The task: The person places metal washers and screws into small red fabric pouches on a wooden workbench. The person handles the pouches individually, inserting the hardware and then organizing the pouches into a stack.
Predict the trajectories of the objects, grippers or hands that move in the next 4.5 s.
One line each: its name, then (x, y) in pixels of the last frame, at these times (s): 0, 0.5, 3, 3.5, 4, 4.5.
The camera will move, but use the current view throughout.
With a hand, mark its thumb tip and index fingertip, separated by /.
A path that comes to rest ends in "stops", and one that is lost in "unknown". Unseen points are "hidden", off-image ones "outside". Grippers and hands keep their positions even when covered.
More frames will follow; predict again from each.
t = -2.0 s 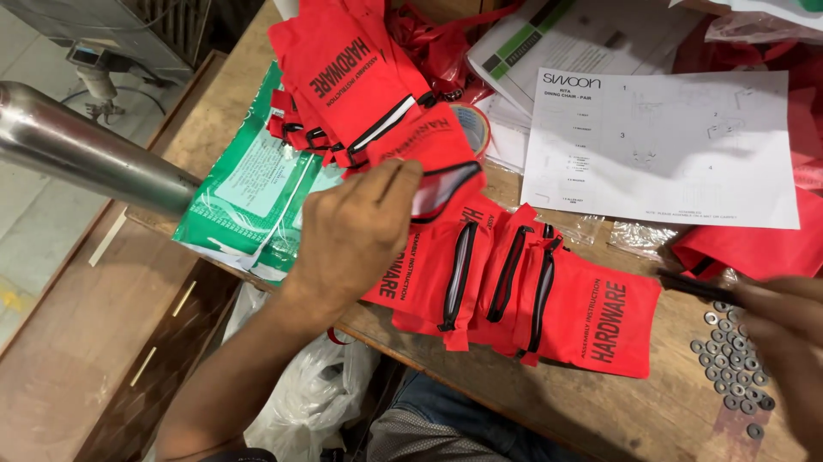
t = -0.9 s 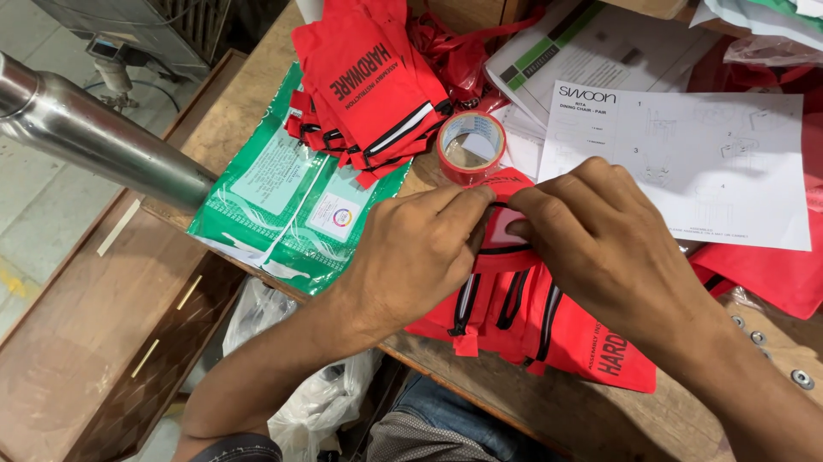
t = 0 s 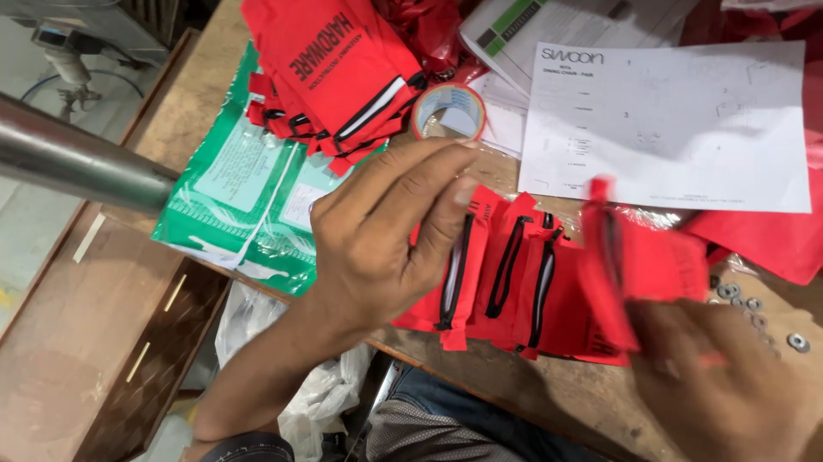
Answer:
red hardware pouch: (643, 272) (575, 285) stops
red hardware pouch: (334, 64) (334, 64) (398, 16) (677, 275) (671, 275) (691, 306)
long black screws: hidden hidden hidden (784, 405) (695, 326) hidden
left hand: (473, 175)/(465, 147) (454, 166)/(453, 156) (382, 55)/(378, 51) (666, 325)/(681, 314) (642, 334)/(697, 304) (667, 340)/(726, 313)
right hand: (637, 333)/(639, 305) (776, 441)/(822, 419) unknown

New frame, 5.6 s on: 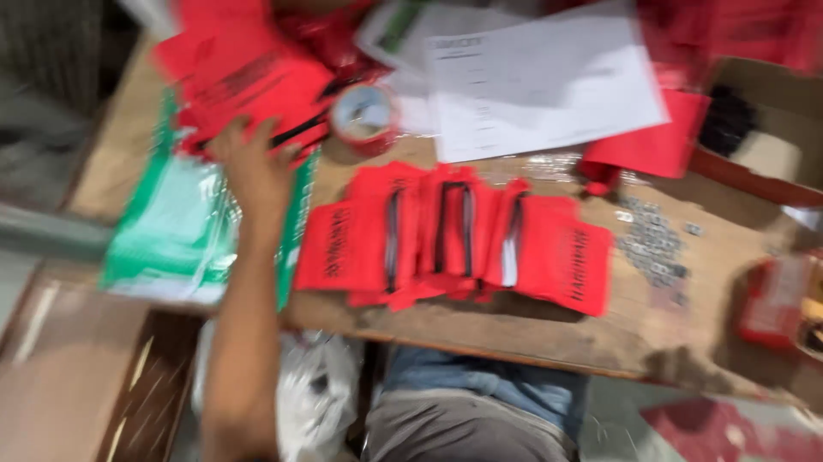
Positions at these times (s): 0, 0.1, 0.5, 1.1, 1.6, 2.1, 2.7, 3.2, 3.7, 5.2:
red hardware pouch: (251, 83) (251, 83) (251, 83) (251, 83) (251, 83) (251, 83) (251, 83) (278, 100) (401, 111) (511, 198)
long black screws: hidden hidden hidden hidden hidden hidden outside outside (812, 300) (531, 187)
left hand: (297, 151)/(274, 120) (311, 157)/(294, 143) (278, 170)/(282, 161) (281, 172)/(283, 163) (274, 169)/(278, 166) (276, 166)/(276, 159) (274, 156)/(277, 148) (266, 169)/(274, 159) (361, 144)/(367, 126) (491, 233)/(516, 183)

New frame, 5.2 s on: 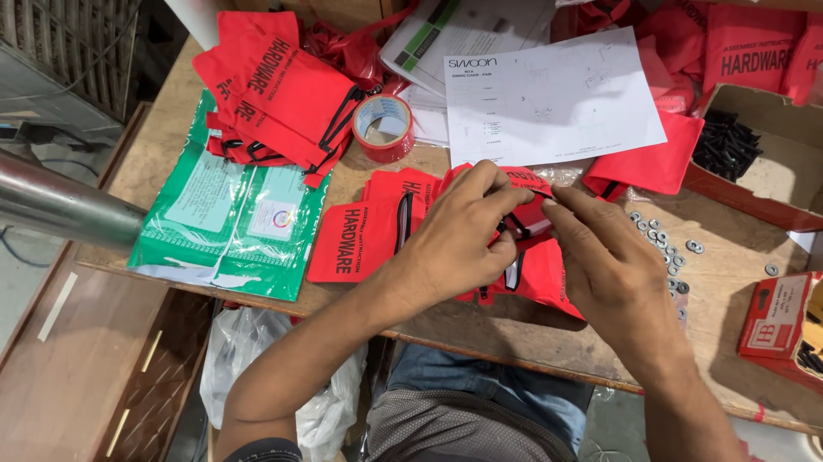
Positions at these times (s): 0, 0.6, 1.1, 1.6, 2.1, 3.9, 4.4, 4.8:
red hardware pouch: (521, 205) (618, 209) (596, 252) (571, 246) stops
long black screws: hidden hidden hidden hidden hidden (635, 352) (574, 334) (547, 316)
left hand: (501, 235)/(526, 191) (535, 221)/(549, 192) (460, 252)/(459, 223) (377, 249)/(374, 244) (381, 251)/(380, 245) (569, 391)/(579, 357) (544, 346)/(549, 323) (520, 326)/(526, 306)
right hand: (569, 234)/(550, 202) (641, 217)/(666, 202) (549, 300)/(583, 256) outside outside unknown

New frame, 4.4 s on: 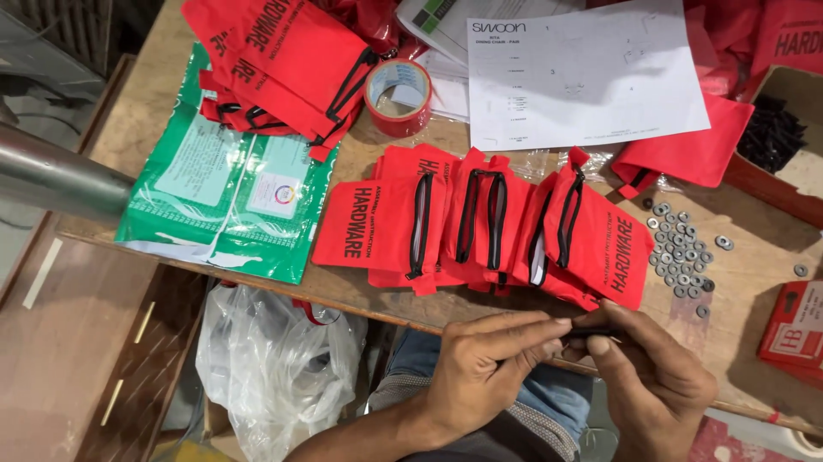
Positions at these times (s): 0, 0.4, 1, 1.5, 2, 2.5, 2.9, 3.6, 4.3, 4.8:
red hardware pouch: (315, 58) (315, 58) (295, 32) (280, 21) (386, 115) (442, 197) (436, 180) (535, 244) (620, 265) (620, 265)
long black screws: (589, 334) (560, 313) (551, 319) (556, 309) (541, 257) (411, 227) hidden hidden hidden hidden
left hand: (557, 347)/(564, 323) (532, 325)/(539, 303) (340, 69)/(324, 47) (285, 30)/(278, 28) (343, 144)/(330, 156) (379, 221)/(364, 224) (409, 226)/(385, 235) (419, 288)/(408, 291) (369, 285)/(389, 275) (333, 288)/(345, 282)
right hand: (598, 343)/(607, 309) (571, 330)/(585, 292) (576, 326)/(573, 309) (583, 319)/(580, 304) (573, 288)/(585, 273) (454, 237)/(450, 220) (463, 246)/(430, 219) (552, 259)/(575, 215) (692, 348)/(726, 324) outside

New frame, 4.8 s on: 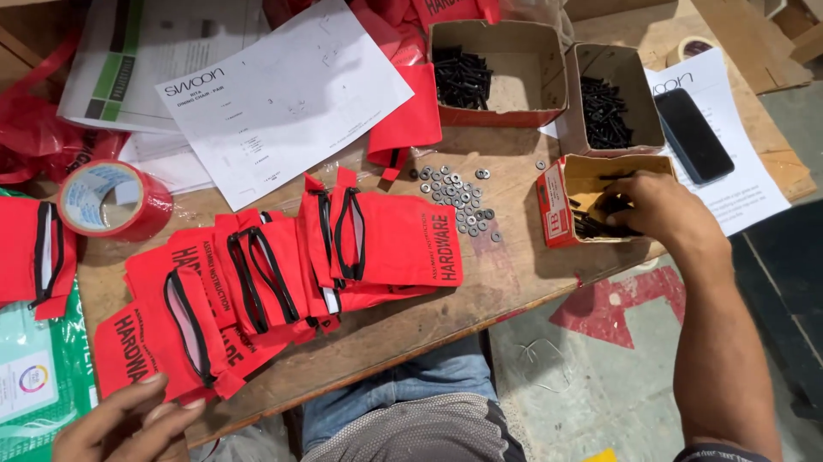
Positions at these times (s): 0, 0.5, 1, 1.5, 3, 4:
red hardware pouch: (28, 250) (28, 250) (28, 250) (28, 250) (28, 250) outside
long black screws: hidden hidden (619, 187) (501, 329) (426, 346) (448, 300)
left hand: (176, 422)/(185, 408) (175, 428)/(180, 403) (186, 421)/(189, 399) (436, 384)/(426, 340) (401, 374)/(406, 348) (4, 265)/outside
right hand: (613, 222)/(609, 197) (616, 214)/(615, 197) (636, 196)/(628, 180) (528, 314)/(514, 299) (453, 339)/(438, 309) (470, 289)/(469, 285)

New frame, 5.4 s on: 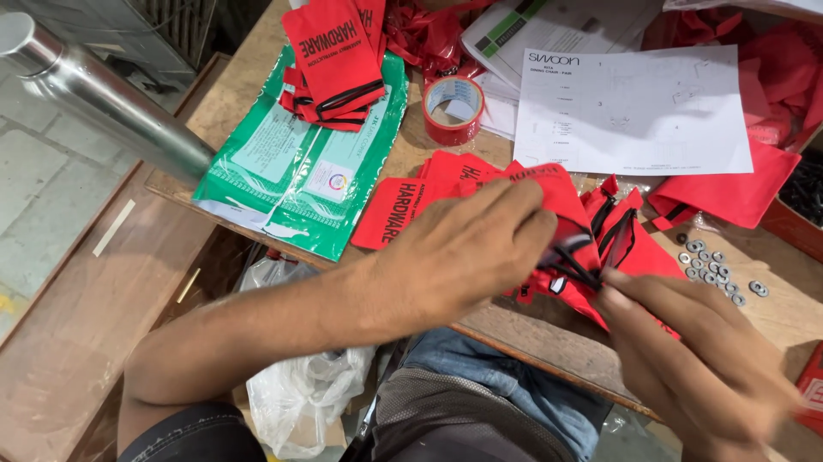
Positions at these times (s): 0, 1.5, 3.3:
red hardware pouch: (550, 212) (625, 283) (687, 289)
red hardware pouch: (334, 54) (334, 54) (423, 11)
left hand: (518, 244)/(526, 226) (594, 297)/(620, 282) (389, 59)/(405, 43)
right hand: (611, 300)/(614, 283) (635, 335)/(693, 302) unknown

